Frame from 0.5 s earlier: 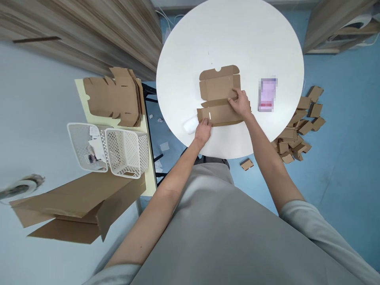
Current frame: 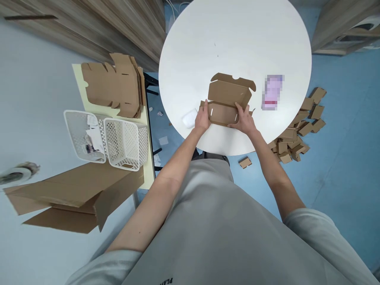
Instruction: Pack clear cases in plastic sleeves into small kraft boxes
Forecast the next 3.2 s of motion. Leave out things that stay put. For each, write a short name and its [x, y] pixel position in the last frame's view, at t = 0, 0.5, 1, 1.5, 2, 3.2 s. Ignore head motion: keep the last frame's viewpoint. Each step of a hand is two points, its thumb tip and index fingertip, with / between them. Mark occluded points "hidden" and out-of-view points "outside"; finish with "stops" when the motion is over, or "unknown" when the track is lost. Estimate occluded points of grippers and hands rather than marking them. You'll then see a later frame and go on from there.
small kraft cardboard box: [226, 106] [226, 105] [226, 108] [225, 115] [224, 114] [227, 116]
clear case in plastic sleeve: [189, 119] [189, 119] [189, 119] [189, 119] [189, 119] [206, 132]
left hand: [211, 118]/[206, 99] [209, 116]/[205, 98] [216, 116]/[210, 112] [207, 118]/[209, 119] [208, 119]/[210, 119] [202, 135]/[203, 128]
right hand: [225, 127]/[235, 102] [226, 127]/[236, 103] [226, 129]/[233, 105] [242, 122]/[246, 116] [232, 128]/[229, 126] [216, 136]/[221, 127]

